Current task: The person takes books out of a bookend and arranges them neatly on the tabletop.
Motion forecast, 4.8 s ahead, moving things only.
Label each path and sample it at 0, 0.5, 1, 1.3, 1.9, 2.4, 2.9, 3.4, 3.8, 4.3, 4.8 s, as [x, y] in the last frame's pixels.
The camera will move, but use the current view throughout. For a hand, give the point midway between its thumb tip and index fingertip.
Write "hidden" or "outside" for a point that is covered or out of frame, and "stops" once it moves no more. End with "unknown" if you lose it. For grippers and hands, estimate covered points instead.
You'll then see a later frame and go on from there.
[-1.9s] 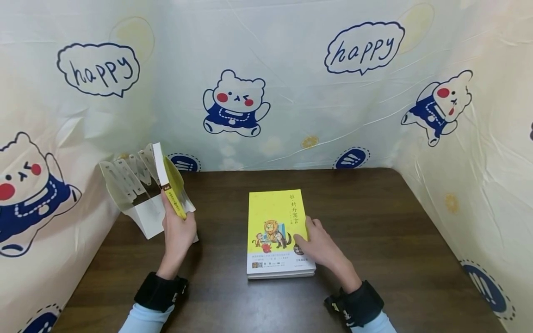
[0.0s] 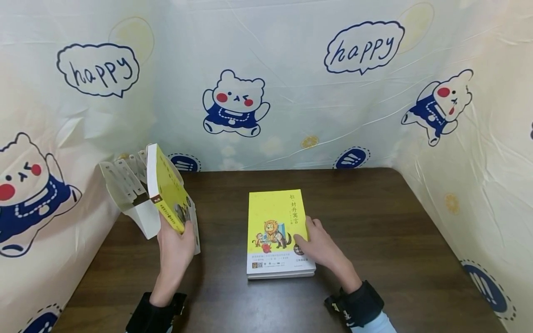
yellow book with a gray warrior illustration: [171, 194] [174, 195] [182, 195] [189, 195] [198, 193] [204, 191] [210, 192] [216, 193] [216, 196] [217, 198] [219, 201]
left hand: [170, 210] [174, 211] [182, 213] [188, 213] [197, 212] [202, 211] [209, 213] [213, 210] stops

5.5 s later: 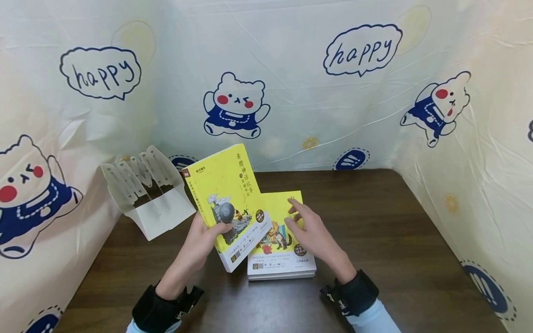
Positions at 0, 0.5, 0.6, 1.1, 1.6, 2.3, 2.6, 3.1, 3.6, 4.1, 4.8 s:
yellow book with a gray warrior illustration: [228, 205] [232, 207] [233, 208] [236, 209] [239, 211] [241, 210] [245, 211] [246, 211] [249, 211] [251, 212] [259, 215]
right hand: [279, 211] [261, 203] [260, 203] [255, 202] [255, 204] [257, 204] [259, 207] [261, 208] [263, 208] [265, 209] [273, 213]

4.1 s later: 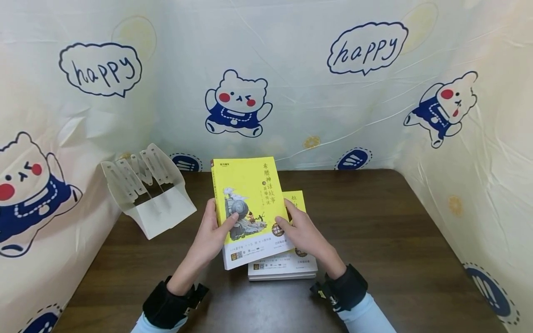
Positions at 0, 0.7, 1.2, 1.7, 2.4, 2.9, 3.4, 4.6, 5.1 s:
yellow book with a gray warrior illustration: [252, 212] [261, 215] [264, 215] [267, 216] [272, 220] [278, 223] [279, 226] stops
left hand: [225, 205] [229, 206] [231, 207] [230, 208] [233, 207] [240, 214] [245, 221] [247, 226] [247, 225]
right hand: [267, 209] [275, 213] [278, 215] [281, 217] [288, 219] [294, 224] [295, 227] stops

